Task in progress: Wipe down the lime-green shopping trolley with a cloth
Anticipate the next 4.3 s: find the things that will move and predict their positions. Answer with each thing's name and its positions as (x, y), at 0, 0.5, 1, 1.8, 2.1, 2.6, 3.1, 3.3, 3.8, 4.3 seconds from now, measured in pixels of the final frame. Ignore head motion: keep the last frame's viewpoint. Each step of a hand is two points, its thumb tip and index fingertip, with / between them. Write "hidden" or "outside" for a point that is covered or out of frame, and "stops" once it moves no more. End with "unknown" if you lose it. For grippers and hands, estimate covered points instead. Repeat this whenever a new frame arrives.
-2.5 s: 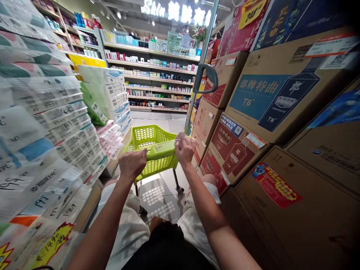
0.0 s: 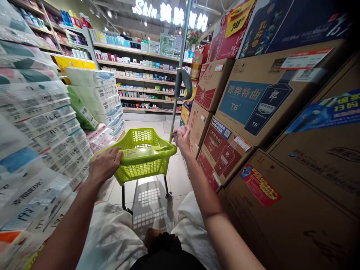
lime-green shopping trolley: (142, 154) (140, 155) (138, 156) (142, 154) (144, 154) (146, 154) (149, 152) (150, 153) (153, 152) (153, 151)
pale pink cloth: (171, 127) (171, 120) (170, 117) (174, 144) (176, 142) (176, 143) (175, 146) (185, 141) (183, 138) (181, 139)
left hand: (122, 152)/(122, 152) (125, 155)/(122, 153) (122, 155)/(120, 153) (129, 153)/(125, 152) (132, 153)/(129, 152) (141, 151)/(137, 153) (147, 150)/(142, 150) (152, 149)/(147, 149) (153, 156)/(147, 142) (151, 158)/(149, 141)

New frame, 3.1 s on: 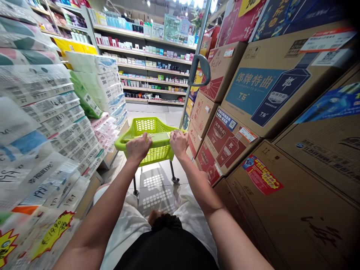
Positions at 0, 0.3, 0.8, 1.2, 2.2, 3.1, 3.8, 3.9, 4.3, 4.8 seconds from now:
pale pink cloth: (178, 135) (188, 131) (186, 128) (183, 129) (192, 130) (195, 131) (181, 133) (189, 129) (185, 128) (161, 128)
left hand: (149, 137)/(145, 138) (154, 137)/(149, 138) (155, 144)/(150, 131) (153, 146)/(152, 130) (152, 144)/(153, 129) (152, 144)/(153, 129) (154, 143)/(155, 129) (154, 143)/(155, 129) stops
right hand: (176, 131)/(175, 133) (183, 129)/(180, 131) (180, 125)/(176, 127) (182, 127)/(181, 125) (191, 131)/(194, 128) (190, 130)/(193, 126) (181, 133)/(180, 128) (184, 131)/(183, 127) (178, 126)/(174, 126) (161, 128)/(160, 128)

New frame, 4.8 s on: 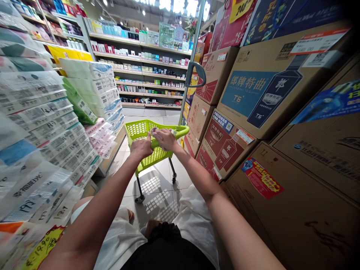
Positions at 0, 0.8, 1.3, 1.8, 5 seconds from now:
pale pink cloth: (158, 133) (178, 136) (173, 131) (175, 128) (193, 142)
left hand: (154, 149)/(150, 133) (158, 150)/(153, 149) (159, 152)/(157, 151) (155, 154)/(158, 145) (151, 153)/(151, 151)
right hand: (158, 133)/(157, 133) (175, 139)/(180, 134) (170, 131)/(169, 130) (166, 133)/(169, 137) (196, 144)/(189, 138)

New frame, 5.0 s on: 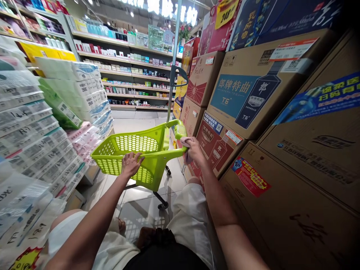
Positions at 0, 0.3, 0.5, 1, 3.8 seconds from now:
pale pink cloth: (185, 146) (187, 145) (180, 149) (179, 151) (176, 126)
left hand: (143, 158)/(142, 156) (146, 158)/(145, 157) (151, 157)/(148, 159) (156, 157)/(154, 159) (151, 162)/(146, 165)
right hand: (188, 146)/(181, 141) (189, 148)/(182, 144) (180, 157)/(176, 150) (177, 155)/(175, 149) (177, 129)/(174, 131)

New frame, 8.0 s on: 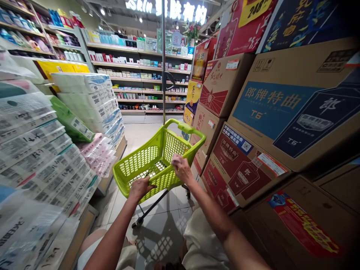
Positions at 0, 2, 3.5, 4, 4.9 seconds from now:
pale pink cloth: (177, 160) (193, 155) (191, 165) (187, 163) (187, 160)
right hand: (177, 162)/(175, 159) (188, 158)/(194, 153) (189, 157)/(190, 152) (185, 165)/(183, 163) (183, 164)/(181, 162)

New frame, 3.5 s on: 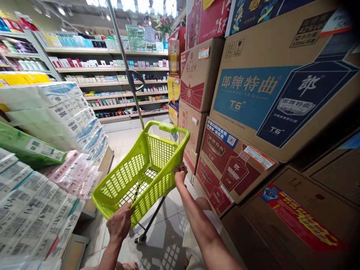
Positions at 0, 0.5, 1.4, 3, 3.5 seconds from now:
pale pink cloth: (180, 170) (175, 168) (175, 165) (143, 209) (171, 184)
left hand: (128, 206)/(133, 206) (128, 208)/(133, 211) (131, 207)/(135, 210) (121, 205)/(139, 214) (127, 210)/(140, 221)
right hand: (176, 162)/(177, 156) (173, 171)/(171, 169) (170, 171)/(169, 169) (140, 216)/(140, 207) (167, 187)/(166, 181)

